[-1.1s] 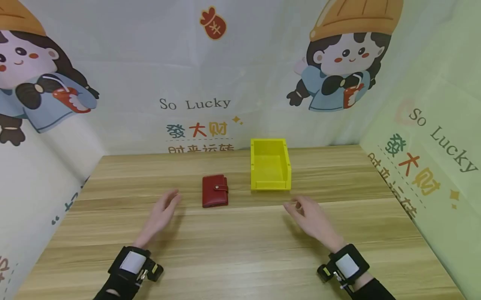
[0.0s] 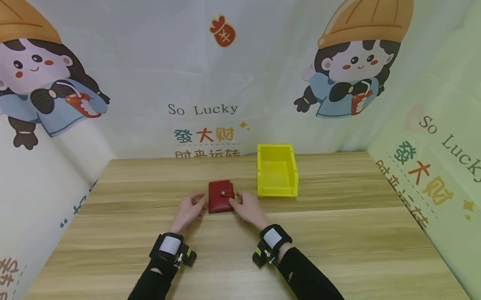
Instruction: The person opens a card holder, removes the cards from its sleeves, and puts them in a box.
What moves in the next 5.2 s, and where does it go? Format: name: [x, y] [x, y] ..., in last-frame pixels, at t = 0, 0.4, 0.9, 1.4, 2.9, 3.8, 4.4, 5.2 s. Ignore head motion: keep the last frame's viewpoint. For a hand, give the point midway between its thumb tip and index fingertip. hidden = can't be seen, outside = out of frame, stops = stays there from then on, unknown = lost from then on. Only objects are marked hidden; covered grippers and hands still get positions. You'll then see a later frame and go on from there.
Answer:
red card holder: [221, 197] [220, 197] [221, 199] [227, 205] [251, 222] [258, 229] stops
left hand: [204, 194] [208, 194] [209, 198] [215, 205] [236, 218] [244, 213] stops
right hand: [227, 198] [224, 189] [223, 191] [229, 197] [250, 215] [259, 219] [261, 226] [255, 225]

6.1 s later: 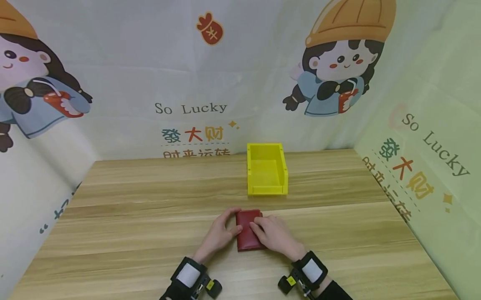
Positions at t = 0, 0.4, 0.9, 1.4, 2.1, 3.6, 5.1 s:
left hand: [236, 213] [236, 213] [237, 213] [238, 214] [238, 214] [243, 220] [231, 214]
right hand: [248, 223] [249, 223] [251, 223] [268, 221] [274, 220] [257, 223] [241, 219]

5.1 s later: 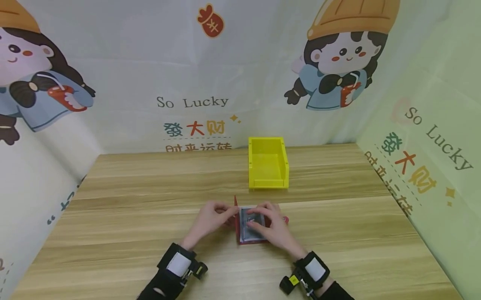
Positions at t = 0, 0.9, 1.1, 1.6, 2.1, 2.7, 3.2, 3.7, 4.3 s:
left hand: [232, 208] [213, 216] [211, 214] [226, 217] [233, 214] stops

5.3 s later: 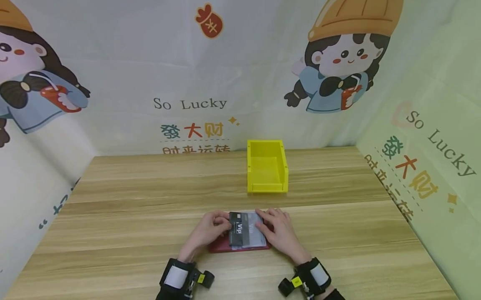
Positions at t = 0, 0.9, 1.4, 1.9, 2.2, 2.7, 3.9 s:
black VIP card: [240, 228] [232, 229] [230, 227] [243, 225] [247, 226] [253, 218] [263, 166]
left hand: [227, 218] [222, 213] [221, 211] [229, 211] [232, 212] [236, 216] [237, 220]
right hand: [250, 213] [250, 213] [250, 213] [251, 215] [248, 221] [252, 215] [260, 167]

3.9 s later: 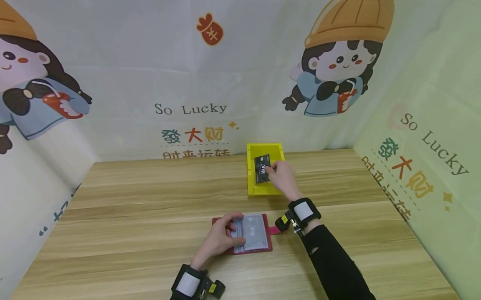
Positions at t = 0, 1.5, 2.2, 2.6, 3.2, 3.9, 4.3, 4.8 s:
black VIP card: [263, 168] [259, 177] stops
right hand: [260, 170] [254, 175] [252, 171] [250, 177] [248, 208] [243, 214] [245, 213] [248, 212]

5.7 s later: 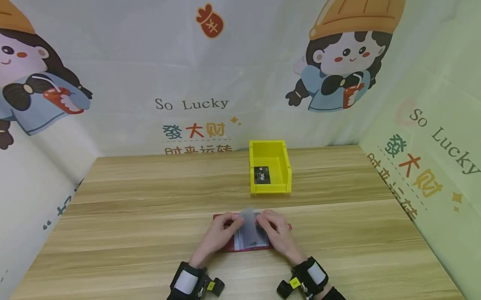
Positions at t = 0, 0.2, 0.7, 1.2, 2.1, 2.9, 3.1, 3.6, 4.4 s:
left hand: [237, 217] [236, 217] [232, 214] [221, 219] [212, 213] [236, 219] stops
right hand: [250, 215] [247, 215] [238, 221] [239, 222] [251, 212] stops

